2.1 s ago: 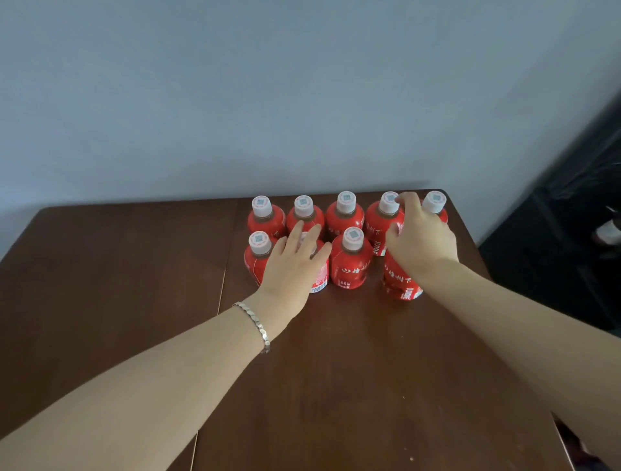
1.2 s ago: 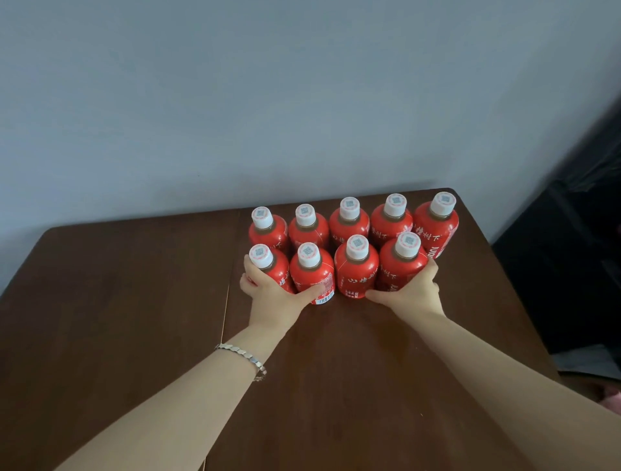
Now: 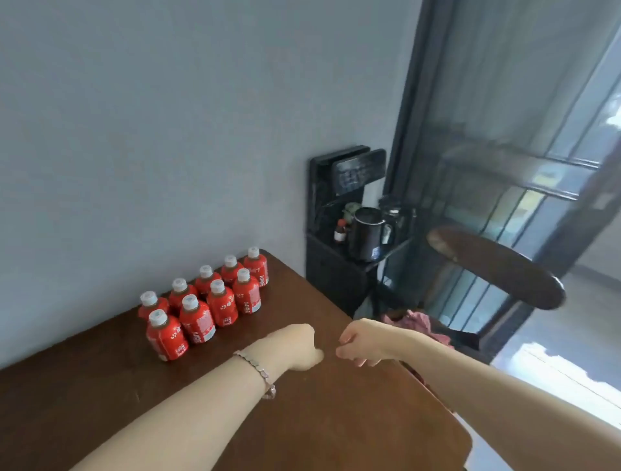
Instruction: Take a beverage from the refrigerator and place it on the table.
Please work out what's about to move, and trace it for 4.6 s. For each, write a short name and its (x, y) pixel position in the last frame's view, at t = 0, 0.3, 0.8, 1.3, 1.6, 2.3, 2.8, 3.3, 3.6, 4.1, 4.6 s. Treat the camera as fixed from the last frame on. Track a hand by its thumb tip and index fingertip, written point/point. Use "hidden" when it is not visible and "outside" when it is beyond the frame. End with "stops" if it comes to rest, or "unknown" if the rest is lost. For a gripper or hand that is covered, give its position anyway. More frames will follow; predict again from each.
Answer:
left hand: (322, 349)/(310, 346) (586, 418)/(553, 405) unknown
right hand: (337, 350)/(341, 353) outside/(619, 439) unknown

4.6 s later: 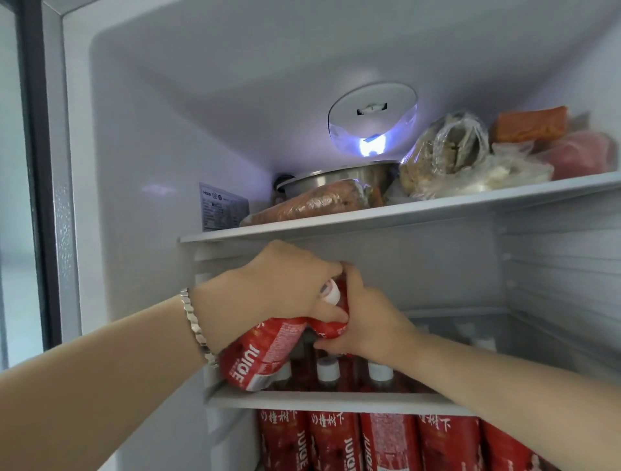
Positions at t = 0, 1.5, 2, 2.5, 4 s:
red juice bottle with white cap: (264, 348) (191, 399) outside hidden hidden
red juice bottle with white cap: (329, 313) (256, 340) (195, 430) hidden hidden
red and blue soda can: hidden hidden (344, 306) outside hidden
left hand: (354, 307)/(341, 274) (275, 282)/(231, 289) (237, 319)/(177, 323) unknown
right hand: (310, 344)/(328, 260) (288, 314)/(280, 268) (306, 338)/(311, 274) unknown

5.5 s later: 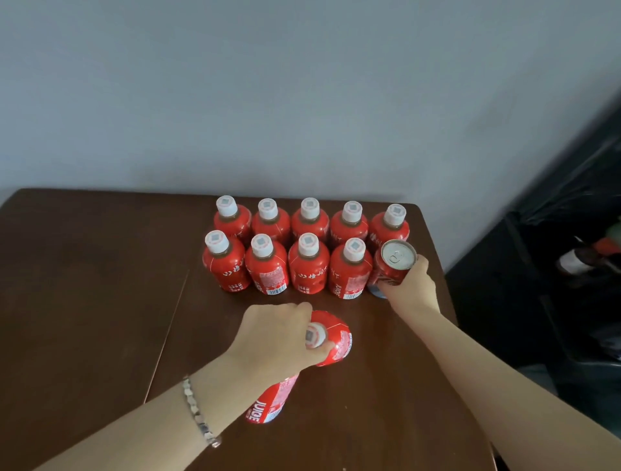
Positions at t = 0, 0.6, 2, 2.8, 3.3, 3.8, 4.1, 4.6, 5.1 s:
red juice bottle with white cap: (272, 396) (200, 414) (199, 307) outside hidden hidden hidden hidden hidden
red juice bottle with white cap: (329, 338) (266, 351) (241, 317) outside hidden hidden hidden hidden hidden
left hand: (340, 329)/(316, 304) (293, 336)/(276, 303) (230, 308)/(184, 296) unknown
right hand: (372, 280)/(411, 253) (265, 372)/(288, 316) (256, 341)/(293, 296) unknown

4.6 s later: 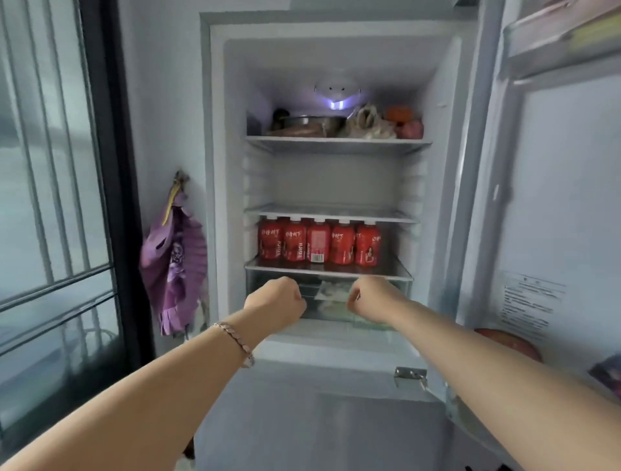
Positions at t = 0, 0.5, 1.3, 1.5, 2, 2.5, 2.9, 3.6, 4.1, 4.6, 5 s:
red juice bottle with white cap: (367, 244) (367, 243) (341, 243) (314, 252) (309, 254) (308, 256) (303, 253) (299, 250) (259, 262) (267, 262) (268, 275)
red juice bottle with white cap: (342, 243) (342, 243) (342, 243) (342, 243) (345, 247) (345, 246) (324, 238) (333, 255) (296, 270) (303, 268) (305, 282)
red juice bottle with white cap: (318, 242) (318, 242) (318, 242) (318, 242) (318, 242) (318, 242) (318, 242) (318, 242) (320, 242) (350, 251) (350, 252)
left hand: (295, 298)/(298, 306) (312, 254)/(315, 259) (351, 231)/(346, 222) (325, 225)/(320, 228) (318, 224)/(320, 215) (320, 224)/(321, 216) (333, 236)/(326, 219) (324, 234)/(315, 231) (295, 245)/(278, 241) (302, 244)/(282, 240) (305, 259)/(286, 253)
right hand: (351, 306)/(352, 317) (355, 239)/(382, 228) (320, 251)/(347, 234) (299, 253)/(318, 231) (335, 231)/(348, 226) (328, 246)/(344, 231) (313, 250)/(323, 222) (349, 210)/(338, 223) (301, 229)/(314, 227) (332, 238)/(360, 228) (343, 226)/(358, 230)

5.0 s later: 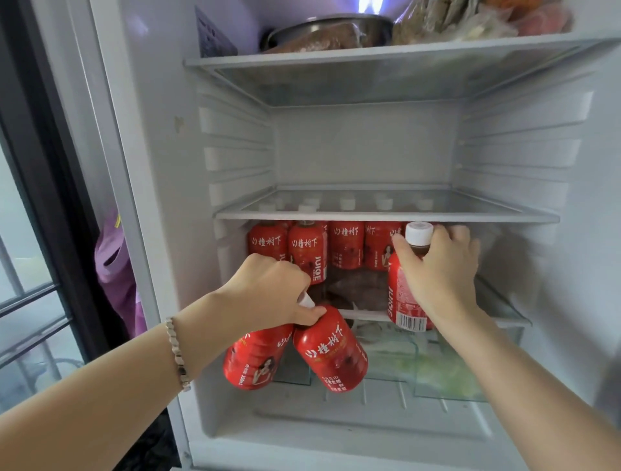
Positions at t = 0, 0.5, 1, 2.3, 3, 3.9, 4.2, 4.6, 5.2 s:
red juice bottle with white cap: (257, 352) (215, 408) hidden hidden hidden hidden hidden hidden hidden
red juice bottle with white cap: (330, 347) (298, 384) outside hidden hidden hidden hidden hidden hidden
red juice bottle with white cap: (411, 282) (371, 349) outside hidden hidden hidden hidden hidden hidden
left hand: (329, 304)/(291, 294) (301, 337)/(265, 323) outside unknown
right hand: (398, 234)/(423, 237) (327, 293)/(349, 288) outside unknown

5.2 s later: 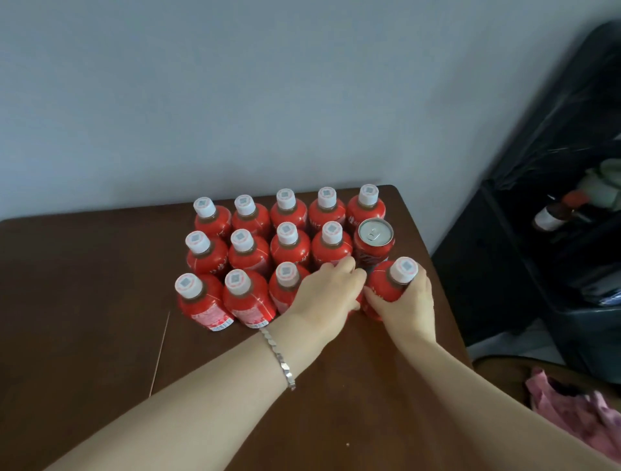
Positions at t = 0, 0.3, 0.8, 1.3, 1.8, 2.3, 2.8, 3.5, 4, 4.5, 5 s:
red juice bottle with white cap: (351, 296) (345, 288) (342, 292) (329, 292) (329, 292) hidden hidden hidden hidden hidden hidden
red juice bottle with white cap: (390, 286) (382, 288) (379, 283) (374, 289) (374, 289) hidden hidden hidden hidden hidden hidden
left hand: (354, 289)/(350, 278) (341, 325)/(340, 279) (323, 327)/(338, 286) (336, 328)/(331, 331) outside unknown
right hand: (362, 288)/(402, 257) (356, 305)/(403, 260) (361, 299)/(404, 260) (381, 346)/(380, 344) unknown

